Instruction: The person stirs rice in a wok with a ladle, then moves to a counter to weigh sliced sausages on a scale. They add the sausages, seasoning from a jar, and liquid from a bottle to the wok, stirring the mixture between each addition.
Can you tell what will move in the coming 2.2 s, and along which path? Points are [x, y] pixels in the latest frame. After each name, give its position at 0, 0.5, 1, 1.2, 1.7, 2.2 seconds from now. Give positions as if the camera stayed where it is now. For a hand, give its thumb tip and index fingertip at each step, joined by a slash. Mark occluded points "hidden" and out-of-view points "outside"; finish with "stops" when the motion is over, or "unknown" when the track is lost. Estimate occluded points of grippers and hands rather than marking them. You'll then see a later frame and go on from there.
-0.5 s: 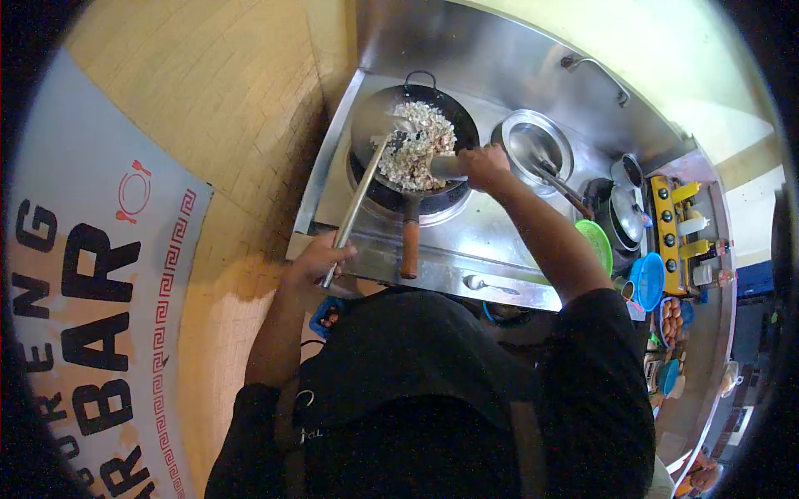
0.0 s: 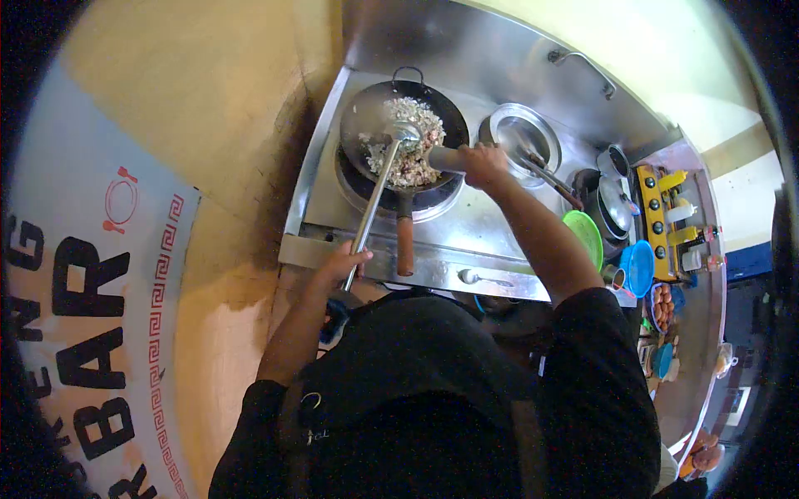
long-handled metal ladle: [380, 188] [384, 195] [367, 158] [345, 138] [342, 154] [349, 169]
translucent seasoning bottle: [448, 160] [463, 155] [458, 111] [453, 127] [433, 161] [445, 164]
left hand: [371, 252]/[366, 251] [360, 277]/[356, 262] [358, 240]/[349, 235] [336, 227]/[328, 220] [332, 234]/[326, 228] [341, 239]/[334, 230]
right hand: [474, 167]/[467, 155] [487, 164]/[479, 150] [475, 119]/[474, 107] [473, 129]/[470, 116] [458, 165]/[450, 152] [464, 175]/[463, 157]

